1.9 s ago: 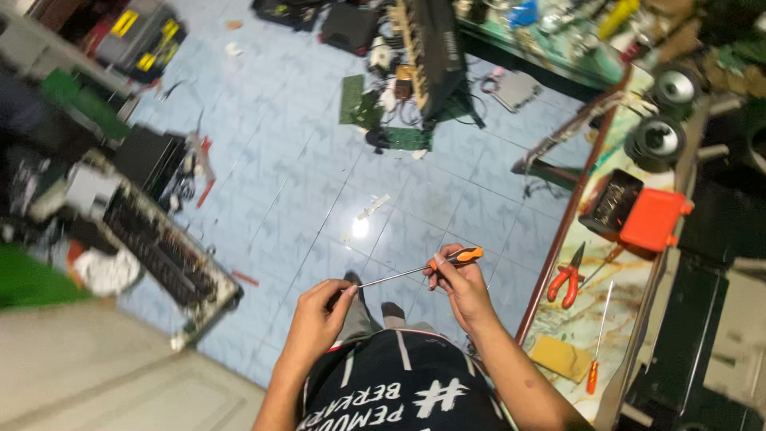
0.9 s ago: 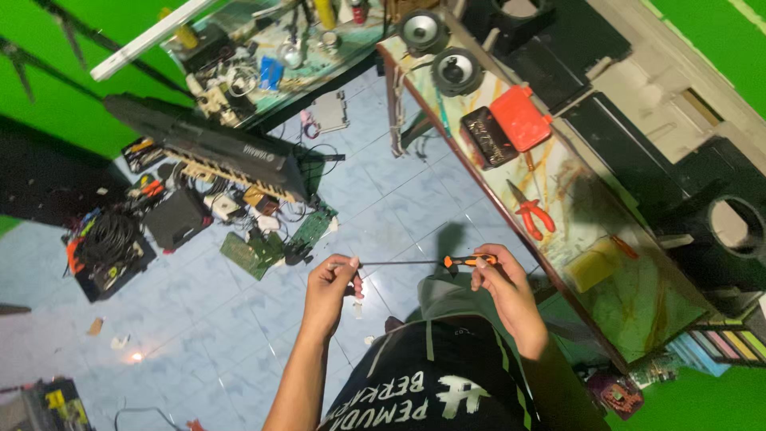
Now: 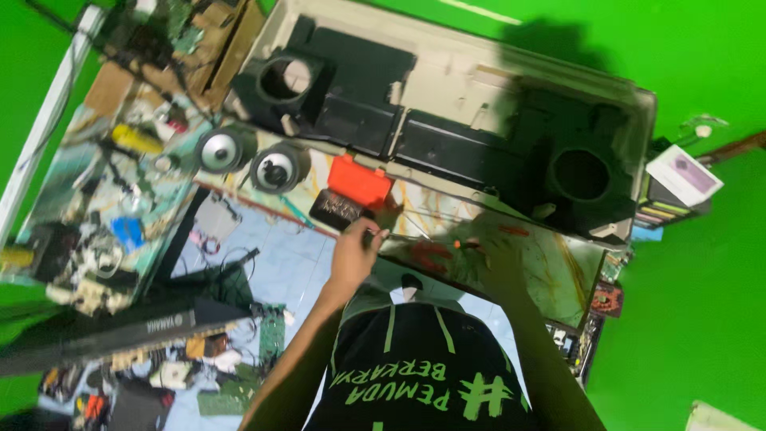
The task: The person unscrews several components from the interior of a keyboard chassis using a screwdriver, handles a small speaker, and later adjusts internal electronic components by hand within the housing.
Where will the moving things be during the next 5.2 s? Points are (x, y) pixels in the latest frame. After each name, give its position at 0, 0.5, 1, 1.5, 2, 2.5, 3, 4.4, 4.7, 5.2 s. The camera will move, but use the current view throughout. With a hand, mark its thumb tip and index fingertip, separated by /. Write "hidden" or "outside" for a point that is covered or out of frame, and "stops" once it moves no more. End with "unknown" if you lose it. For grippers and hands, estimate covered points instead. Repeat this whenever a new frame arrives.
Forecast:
orange and black screwdriver: (443, 244) (461, 232) (462, 220) (442, 216) stops
teal toothbrush: (297, 212) (297, 212) (297, 212) (297, 212) (297, 212) (297, 212) hidden (302, 224) (352, 219) (420, 212)
left hand: (385, 233)/(374, 231) (398, 225)/(404, 210) (403, 223)/(407, 213) (419, 234)/(422, 232) (380, 250)/(370, 262) (270, 246)/(271, 240) (223, 222)/(227, 207) (271, 215)/(279, 208) (328, 205)/(336, 203) (388, 194)/(391, 190)
right hand: (474, 254)/(468, 244) (484, 245)/(493, 230) (487, 245)/(499, 221) (499, 246)/(499, 241) (467, 249)/(462, 248) (340, 229)/(338, 226) (273, 213)/(273, 199) (328, 260)/(327, 235) (383, 244)/(377, 229) (438, 221)/(434, 210)

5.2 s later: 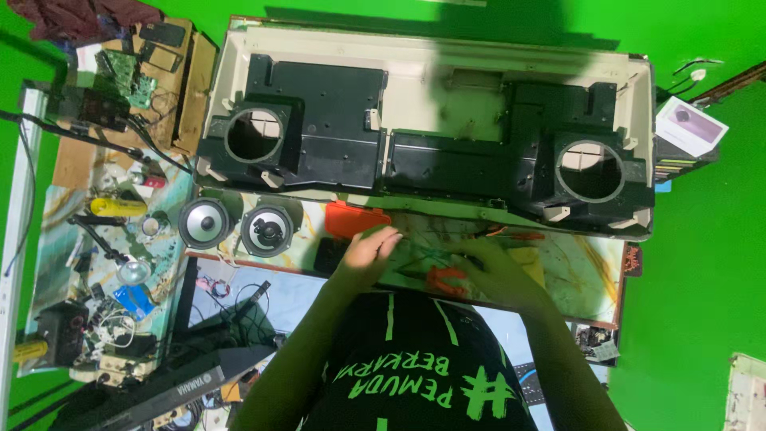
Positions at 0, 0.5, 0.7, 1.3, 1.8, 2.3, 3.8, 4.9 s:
teal toothbrush: (433, 253) (434, 223) (434, 217) (429, 174) (429, 157) (426, 161) (425, 169) (406, 160)
left hand: (396, 241)/(398, 235) (410, 219)/(417, 202) (407, 208)/(416, 198) (380, 171)/(395, 150) (376, 175)/(388, 138) (386, 181)/(388, 145) (390, 185)/(383, 138) (383, 172)/(384, 139)
right hand: (456, 262)/(448, 248) (452, 235)/(446, 223) (450, 227)/(447, 218) (449, 189)/(435, 167) (450, 167)/(434, 150) (453, 173)/(429, 156) (438, 178)/(421, 158) (423, 185)/(414, 160)

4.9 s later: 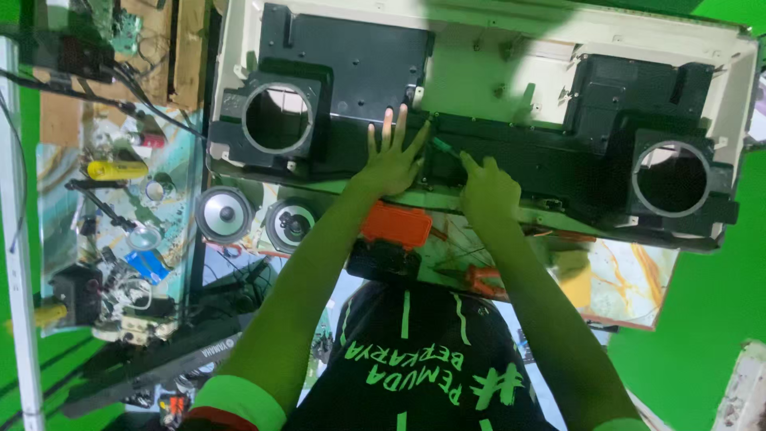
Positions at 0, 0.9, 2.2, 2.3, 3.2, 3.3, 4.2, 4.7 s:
teal toothbrush: (452, 152) (458, 154) (453, 80) (454, 81) (446, 111) (445, 109) (438, 113) (444, 106)
left hand: (423, 162)/(427, 123) (418, 171)/(422, 120) (416, 161)/(413, 110) stops
right hand: (473, 185)/(464, 154) (490, 166)/(474, 156) (450, 106)/(444, 91) (451, 109)/(447, 101) (438, 134)/(436, 110) (440, 123)/(440, 99) (444, 133)/(439, 114) (440, 126)/(432, 106)

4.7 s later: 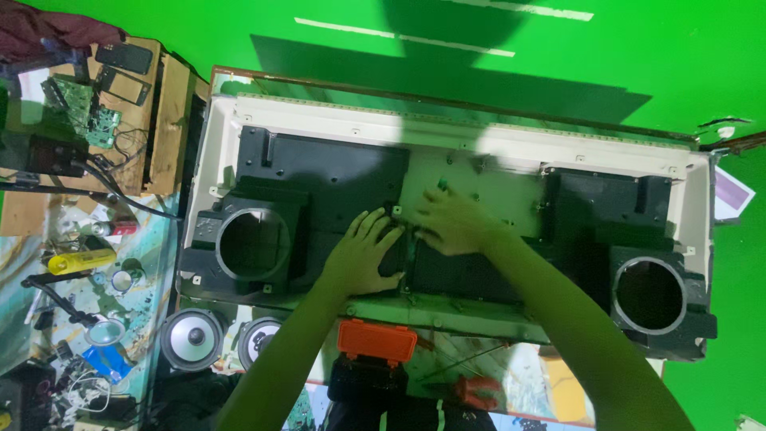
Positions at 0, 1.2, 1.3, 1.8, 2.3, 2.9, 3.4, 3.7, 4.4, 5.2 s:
teal toothbrush: (423, 221) (417, 235) (416, 232) (418, 236) (415, 247) (452, 278) (453, 301) (455, 301) (450, 301) (459, 304)
left hand: (401, 277)/(399, 227) (404, 274)/(395, 224) (402, 279)/(394, 226) (401, 271)/(394, 223) (402, 271)/(394, 224) (402, 270)/(397, 223) (402, 269)/(397, 224) (398, 260)/(404, 225) (416, 321)/(424, 260) (419, 320)/(426, 259)
right hand: (420, 242)/(411, 220) (418, 255)/(411, 240) (416, 250)/(410, 234) (419, 254)/(414, 229) (416, 256)/(405, 240) (463, 281)/(465, 274) (475, 307)/(464, 293) (459, 303)/(471, 293) (456, 302)/(469, 294) (468, 303)/(481, 293)

